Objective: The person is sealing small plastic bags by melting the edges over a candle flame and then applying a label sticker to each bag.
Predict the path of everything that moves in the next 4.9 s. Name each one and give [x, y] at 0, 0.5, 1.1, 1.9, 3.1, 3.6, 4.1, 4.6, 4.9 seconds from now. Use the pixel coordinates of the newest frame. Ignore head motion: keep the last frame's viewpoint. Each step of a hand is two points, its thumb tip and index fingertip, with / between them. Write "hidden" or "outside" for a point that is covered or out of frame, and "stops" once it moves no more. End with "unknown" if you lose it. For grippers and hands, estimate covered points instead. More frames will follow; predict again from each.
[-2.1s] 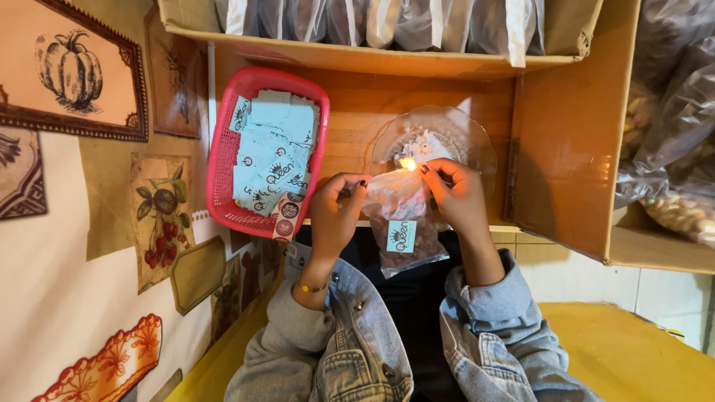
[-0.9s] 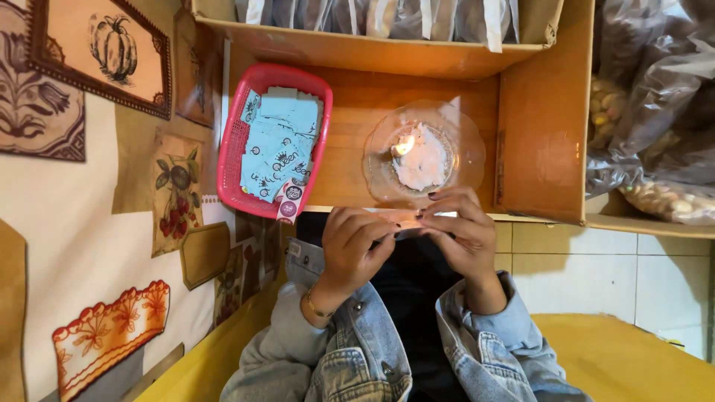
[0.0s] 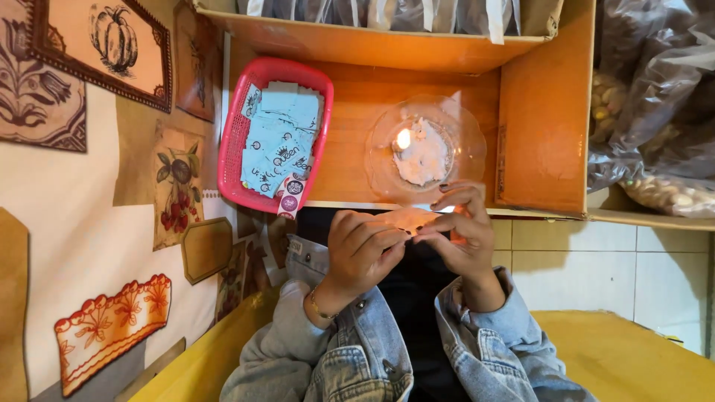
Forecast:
clear snack bag with blue Queen label: [407, 222] [410, 215] [408, 212] [395, 186] [407, 190] [399, 187] [398, 187] [408, 190] [413, 190]
left hand: [404, 228]/[402, 237] [396, 215]/[396, 226] [377, 182]/[374, 170] [365, 141]/[354, 135] [381, 145]/[370, 140] [369, 143]/[358, 139] [369, 143]/[358, 139] [380, 146]/[371, 141] [388, 146]/[378, 141]
right hand: [413, 240]/[422, 224] [430, 225]/[435, 214] [437, 182]/[436, 183] [431, 153]/[431, 161] [446, 158]/[446, 163] [438, 155]/[438, 163] [438, 155]/[437, 164] [448, 159]/[447, 167] [452, 160]/[452, 167]

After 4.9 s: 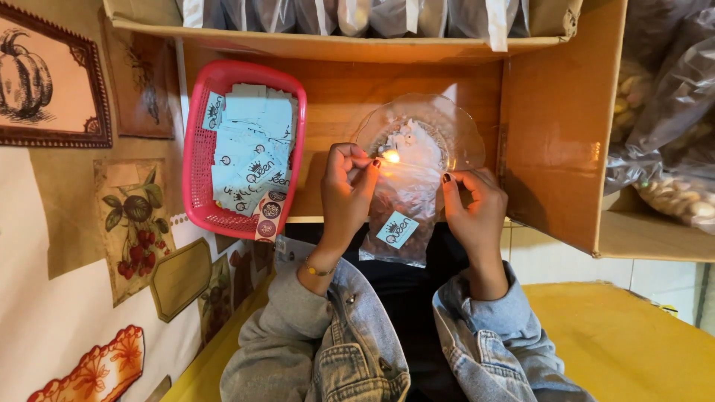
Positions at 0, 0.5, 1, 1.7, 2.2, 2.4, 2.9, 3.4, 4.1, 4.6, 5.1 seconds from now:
clear snack bag with blue Queen label: [403, 213] [400, 213] [390, 209] [377, 210] [387, 229] [394, 243] [393, 270] [396, 265] [402, 258] [395, 258] [390, 261]
left hand: [375, 165]/[362, 159] [370, 165]/[357, 160] [358, 163]/[344, 158] [338, 164]/[325, 162] [358, 207]/[354, 206] [373, 232]/[371, 233] [380, 279]/[385, 283] [379, 278]/[381, 283] [378, 268]/[381, 273] [377, 262]/[379, 269] [379, 244]/[368, 229]
right hand: [447, 176]/[447, 184] [446, 175]/[443, 183] [435, 172]/[434, 180] [418, 169]/[419, 181] [423, 203]/[426, 194] [409, 243]/[427, 219] [405, 272]/[406, 272] [407, 268]/[410, 264] [405, 273]/[417, 238] [405, 262]/[402, 259] [400, 247]/[399, 247]

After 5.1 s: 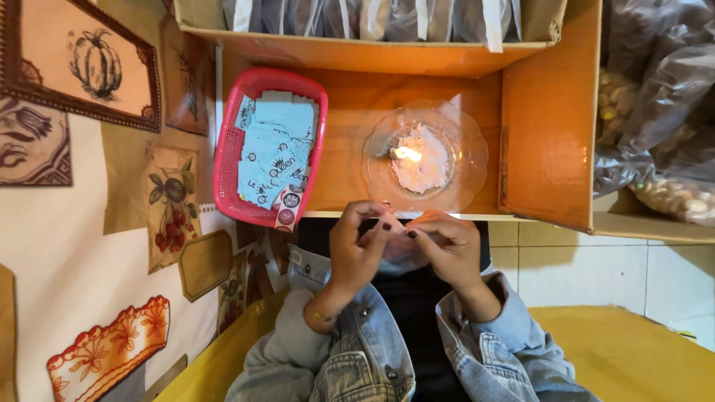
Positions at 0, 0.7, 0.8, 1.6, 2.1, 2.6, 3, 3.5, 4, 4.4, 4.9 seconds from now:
clear snack bag with blue Queen label: [399, 241] [383, 200] [384, 201] [386, 194] stops
left hand: [389, 223]/[379, 210] [377, 161]/[378, 155] [379, 162]/[379, 158] [379, 148]/[368, 147] [382, 152]/[366, 154] [380, 159]/[364, 161] [383, 164]/[366, 163] [386, 161]/[369, 161] [381, 156]/[362, 157] [375, 153]/[354, 156] [379, 153]/[359, 153]
right hand: [408, 229]/[407, 230] [415, 178]/[414, 185] [415, 177]/[417, 182] [420, 175]/[414, 172] [421, 173]/[415, 170] [425, 180]/[419, 177] [425, 180]/[419, 177] [427, 180]/[422, 177] [423, 170]/[417, 168] [417, 167]/[411, 165] [423, 167]/[416, 164]

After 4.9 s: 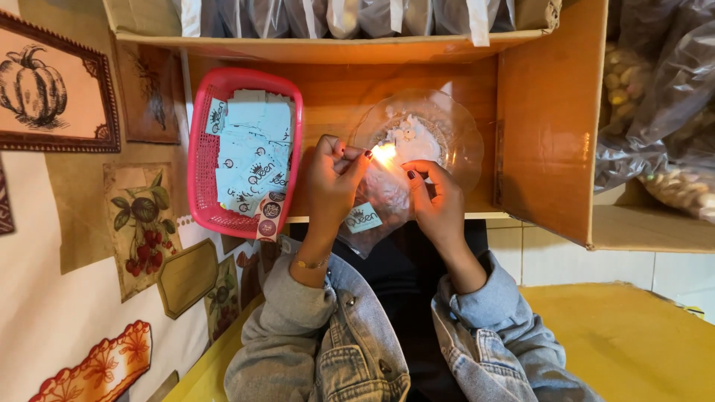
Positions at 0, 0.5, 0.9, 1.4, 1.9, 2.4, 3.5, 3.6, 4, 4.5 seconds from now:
clear snack bag with blue Queen label: [379, 203] [382, 206] [380, 204] [377, 202] [380, 203] [382, 232] [390, 363] [390, 368] [392, 362] [396, 364]
left hand: [366, 155]/[344, 156] [368, 161]/[345, 161] [364, 158]/[344, 158] [361, 153]/[339, 154] [363, 158]/[342, 162] [365, 217]/[359, 212] [373, 398]/[356, 373] [373, 390]/[363, 372] outside/[291, 365] [380, 372]/[375, 337]
right hand: [414, 170]/[406, 167] [418, 173]/[409, 170] [416, 170]/[407, 168] [414, 166]/[405, 163] [415, 173]/[407, 171] [398, 222]/[397, 219] [430, 349]/[410, 367] [427, 349]/[409, 365] stops

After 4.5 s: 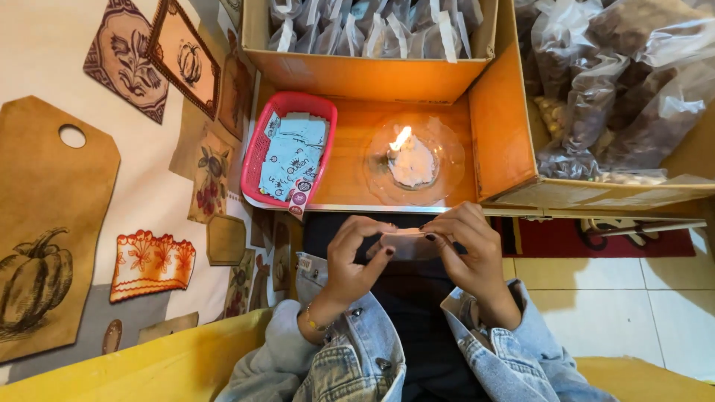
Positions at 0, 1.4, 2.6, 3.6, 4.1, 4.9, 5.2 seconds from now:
clear snack bag with blue Queen label: [407, 242] [415, 246] [404, 246] [402, 247] [403, 247] [418, 243] [494, 138]
left hand: [394, 247]/[390, 228] [395, 248]/[400, 249] [398, 248]/[402, 249] [398, 246]/[403, 247] [398, 248]/[403, 248] [422, 211]/[417, 206] [398, 62]/[403, 52]
right hand: [429, 227]/[420, 233] [402, 263]/[430, 215] [404, 256]/[407, 232] [406, 243]/[406, 245] [408, 241]/[405, 245] [426, 236]/[422, 223] [531, 138]/[530, 112]

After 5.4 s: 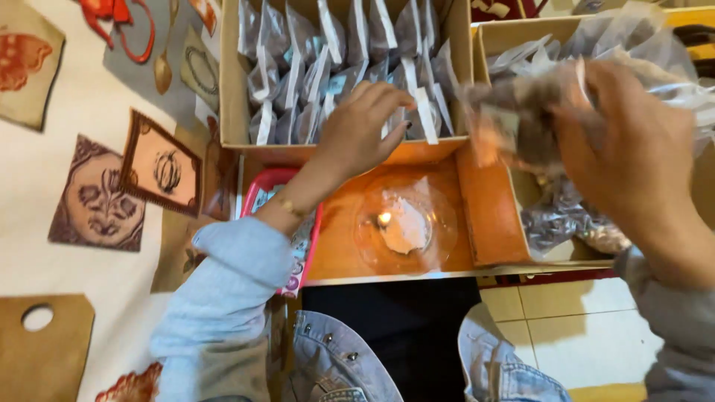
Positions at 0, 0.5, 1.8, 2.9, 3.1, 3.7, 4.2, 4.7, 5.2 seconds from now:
clear snack bag with blue Queen label: [523, 121] [471, 63] [429, 132] [440, 121] stops
clear open bag of brown snacks: hidden hidden hidden [547, 104] [556, 133] [454, 294] [440, 292] [402, 293] [375, 306]
left hand: [404, 124]/[411, 108] [425, 121]/[435, 125] [419, 113]/[414, 108] [339, 127]/[350, 132] [188, 247]/[169, 245] [195, 355]/[186, 350] [280, 309]/[289, 291] [314, 376]/[313, 317] [372, 308]/[351, 261]
right hand: [550, 110]/[575, 83] [496, 51]/[489, 29] [439, 125]/[432, 106] [521, 114]/[546, 143] [518, 173]/[555, 177] [468, 318]/[468, 312] [449, 323]/[447, 304] [419, 315]/[409, 306] [402, 306]/[386, 310]

